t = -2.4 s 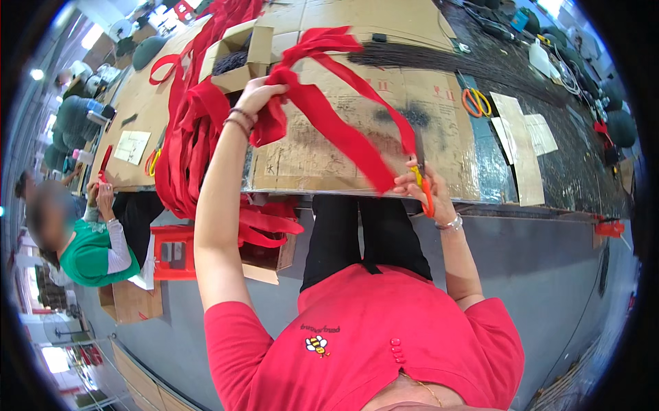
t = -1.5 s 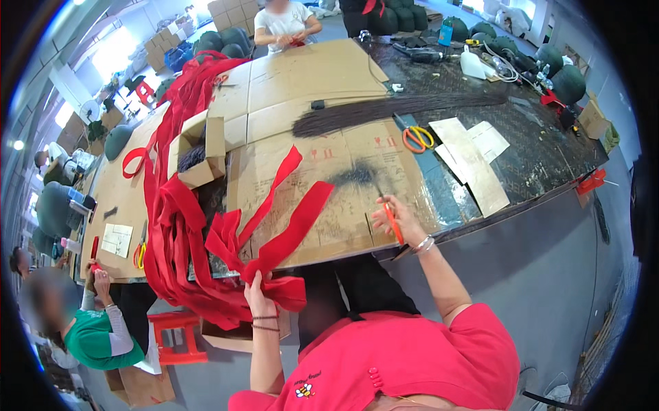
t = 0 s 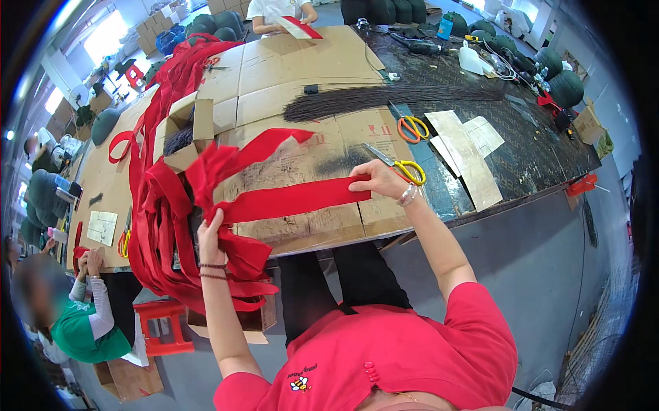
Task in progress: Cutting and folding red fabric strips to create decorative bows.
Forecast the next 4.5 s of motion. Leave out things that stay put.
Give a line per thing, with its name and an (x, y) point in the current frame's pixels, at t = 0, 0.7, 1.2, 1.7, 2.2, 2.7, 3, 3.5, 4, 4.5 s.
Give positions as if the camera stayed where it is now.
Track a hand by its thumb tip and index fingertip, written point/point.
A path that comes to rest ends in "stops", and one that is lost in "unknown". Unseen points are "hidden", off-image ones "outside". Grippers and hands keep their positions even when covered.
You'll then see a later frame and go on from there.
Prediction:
red fabric bow with two long tails: (214, 201) (232, 210) (233, 210) (234, 209) (233, 206) (232, 206) (230, 203) stops
left hand: (218, 210)/(222, 209) (294, 206)/(289, 196) (292, 200)/(290, 194) (339, 188)/(342, 176) (337, 190)/(342, 181) (333, 186)/(335, 184) (331, 188)/(336, 181) (332, 188)/(335, 186) (330, 188)/(333, 187) (331, 190)/(332, 191)
right hand: (351, 189)/(352, 187) (356, 188)/(353, 166) (355, 202)/(349, 183) (359, 199)/(355, 185) (359, 196)/(358, 188) (361, 192)/(359, 192) (361, 192)/(359, 194) (360, 196)/(358, 192) (360, 196)/(358, 197) (361, 197)/(360, 201)

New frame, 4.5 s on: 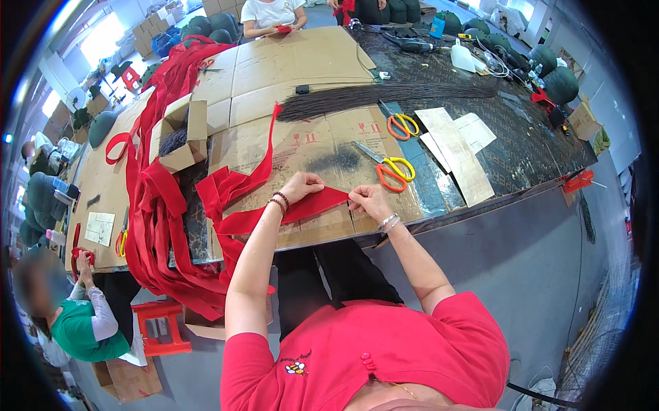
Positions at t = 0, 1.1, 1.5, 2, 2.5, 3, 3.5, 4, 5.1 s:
left hand: (322, 188)/(323, 189) (322, 189)/(322, 191) (320, 190)/(319, 191) (319, 191)/(319, 189) (288, 147)/(279, 142) (295, 156)/(287, 150) (295, 158)/(288, 152) (290, 154)/(281, 145) (296, 152)/(297, 141)
right hand: (351, 195)/(351, 199) (351, 195)/(350, 196) (351, 196)/(354, 197) (316, 164)/(322, 152) (318, 164)/(325, 153) (321, 154)/(326, 145) (316, 139)/(316, 136) (315, 144)/(318, 138) (323, 131)/(322, 131)

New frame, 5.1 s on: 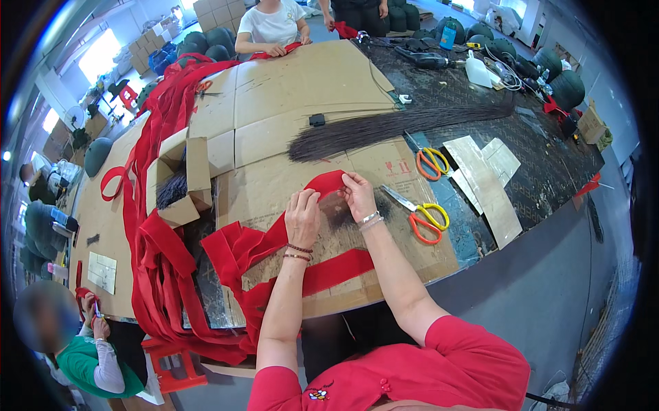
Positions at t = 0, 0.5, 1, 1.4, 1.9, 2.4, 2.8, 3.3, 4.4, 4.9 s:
red fabric bow with two long tails: (235, 263) (235, 263) (235, 265) (235, 267) (236, 264) (244, 264) (248, 266) (237, 269) stops
right hand: (345, 175)/(344, 175) (338, 190)/(335, 181) (338, 184)/(334, 183) (341, 183)/(339, 179) (341, 184)/(341, 175) (338, 187)/(336, 169) (335, 190)/(334, 179) (335, 189)/(336, 184) (341, 182)/(342, 178) (341, 181)/(339, 178)

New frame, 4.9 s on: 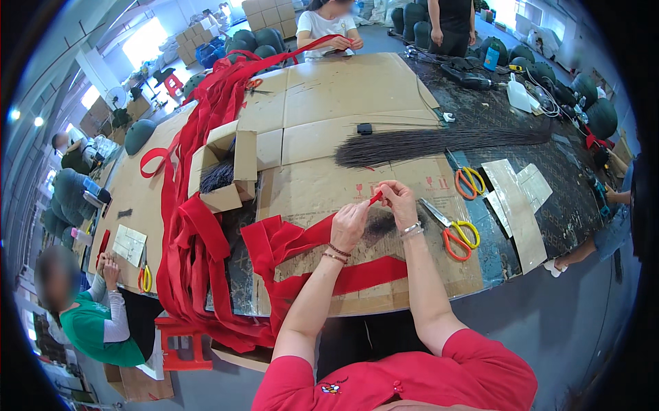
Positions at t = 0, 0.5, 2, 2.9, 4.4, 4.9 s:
left hand: (368, 210)/(368, 203) (368, 209)/(368, 201) (365, 208)/(365, 203) (359, 201)/(349, 183) (278, 260)/(249, 246) (356, 205)/(342, 184)
right hand: (383, 186)/(381, 184) (384, 187)/(379, 188) (382, 185)/(377, 191) (372, 194)/(368, 201) (389, 175)/(371, 175) (376, 180)/(365, 178)

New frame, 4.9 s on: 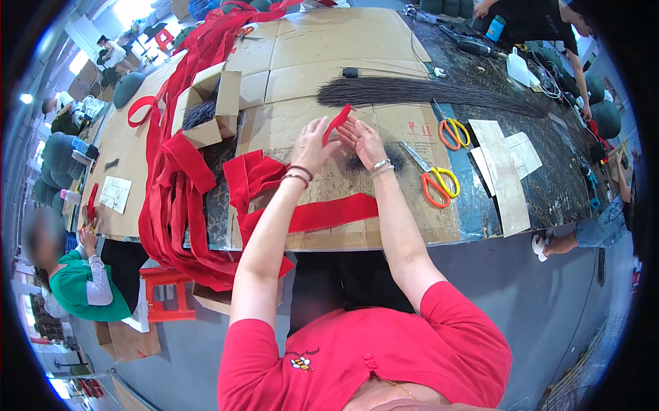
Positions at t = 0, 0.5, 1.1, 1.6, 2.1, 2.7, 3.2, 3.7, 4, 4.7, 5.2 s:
left hand: (336, 142)/(324, 121) (342, 127)/(339, 120) (349, 129)/(347, 124) (357, 140)/(354, 126) (355, 138)/(352, 131) (351, 131)/(352, 131) (350, 131)/(352, 128) (353, 134)/(352, 130) (354, 136)/(352, 129) (356, 142)/(351, 119) (359, 152)/(357, 122)
right hand: (359, 120)/(348, 117) (352, 129)/(347, 124) (355, 126)/(352, 121) (363, 123)/(360, 120) (356, 128)/(359, 126) (360, 125)/(361, 124) (360, 125)/(359, 123) (361, 124)/(361, 120) stops

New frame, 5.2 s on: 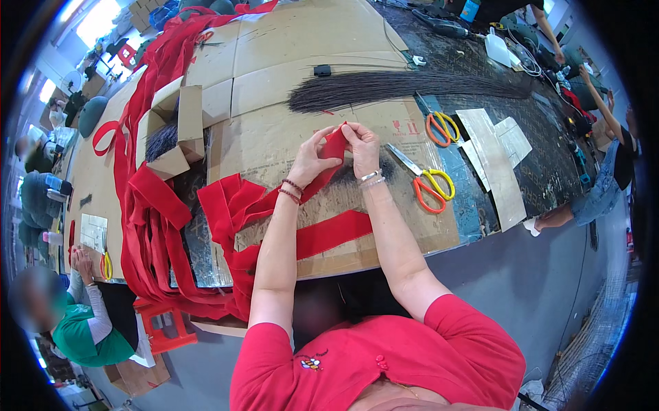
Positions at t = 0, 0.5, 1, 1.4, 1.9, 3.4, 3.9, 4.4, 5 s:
red fabric bow with two long tails: (231, 216) (224, 219) (233, 210) (231, 198) (233, 207) (239, 208) (236, 214) stops
left hand: (340, 162)/(333, 128) (260, 164)/(240, 145) (235, 215)/(207, 202) (234, 212)/(205, 193) (281, 163)/(261, 146) (351, 197)/(348, 188) (335, 181)/(334, 177) (343, 195)/(343, 184) (339, 193)/(340, 188)
right hand: (344, 126)/(341, 125) (350, 125)/(346, 123) (357, 119)/(347, 118) (335, 124)/(335, 121) (347, 119)/(345, 114) (354, 134)/(353, 134) (372, 181)/(368, 171) (375, 185)/(369, 173) (375, 190)/(371, 183)

